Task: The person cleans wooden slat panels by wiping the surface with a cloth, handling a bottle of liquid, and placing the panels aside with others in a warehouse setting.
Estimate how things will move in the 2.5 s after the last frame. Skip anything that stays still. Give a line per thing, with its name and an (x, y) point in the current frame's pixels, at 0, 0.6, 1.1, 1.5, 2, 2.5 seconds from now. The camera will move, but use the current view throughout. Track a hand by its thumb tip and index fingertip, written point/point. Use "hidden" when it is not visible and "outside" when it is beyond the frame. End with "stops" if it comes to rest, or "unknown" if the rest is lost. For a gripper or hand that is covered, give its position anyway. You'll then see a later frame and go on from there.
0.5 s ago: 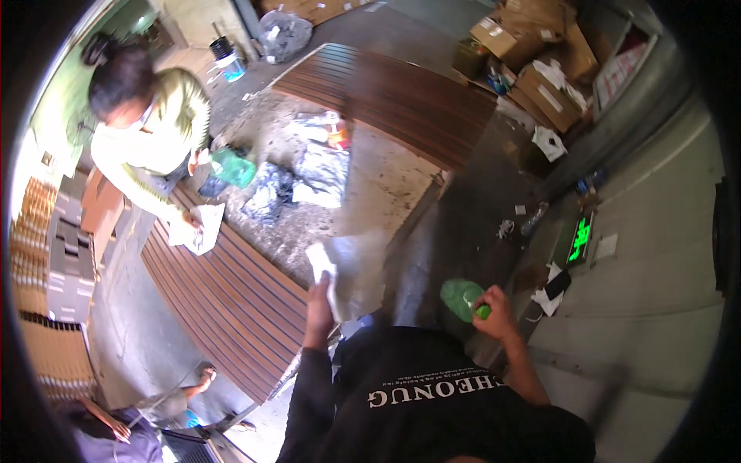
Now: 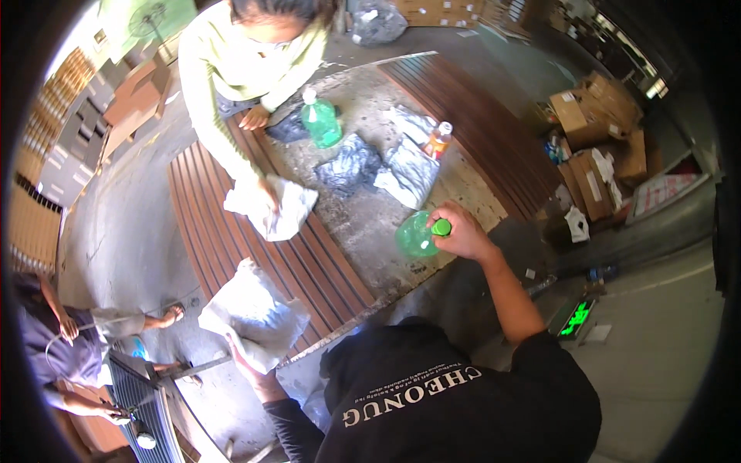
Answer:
white cloth: (255, 315) (249, 289) (326, 266) (325, 272) (276, 313) (314, 291)
green plastic bottle with green cap: (420, 234) (422, 231) (382, 291) (392, 271) (369, 243) (390, 217)
left hand: (225, 332)/(235, 310) (222, 311)/(230, 289) (303, 275)/(316, 260) (305, 289)/(316, 263) (283, 326)/(284, 315) (340, 276)/(316, 267)
right hand: (439, 238)/(435, 225) (417, 245)/(436, 217) (379, 298)/(362, 266) (387, 278)/(362, 255) (391, 250)/(356, 228) (399, 228)/(383, 204)

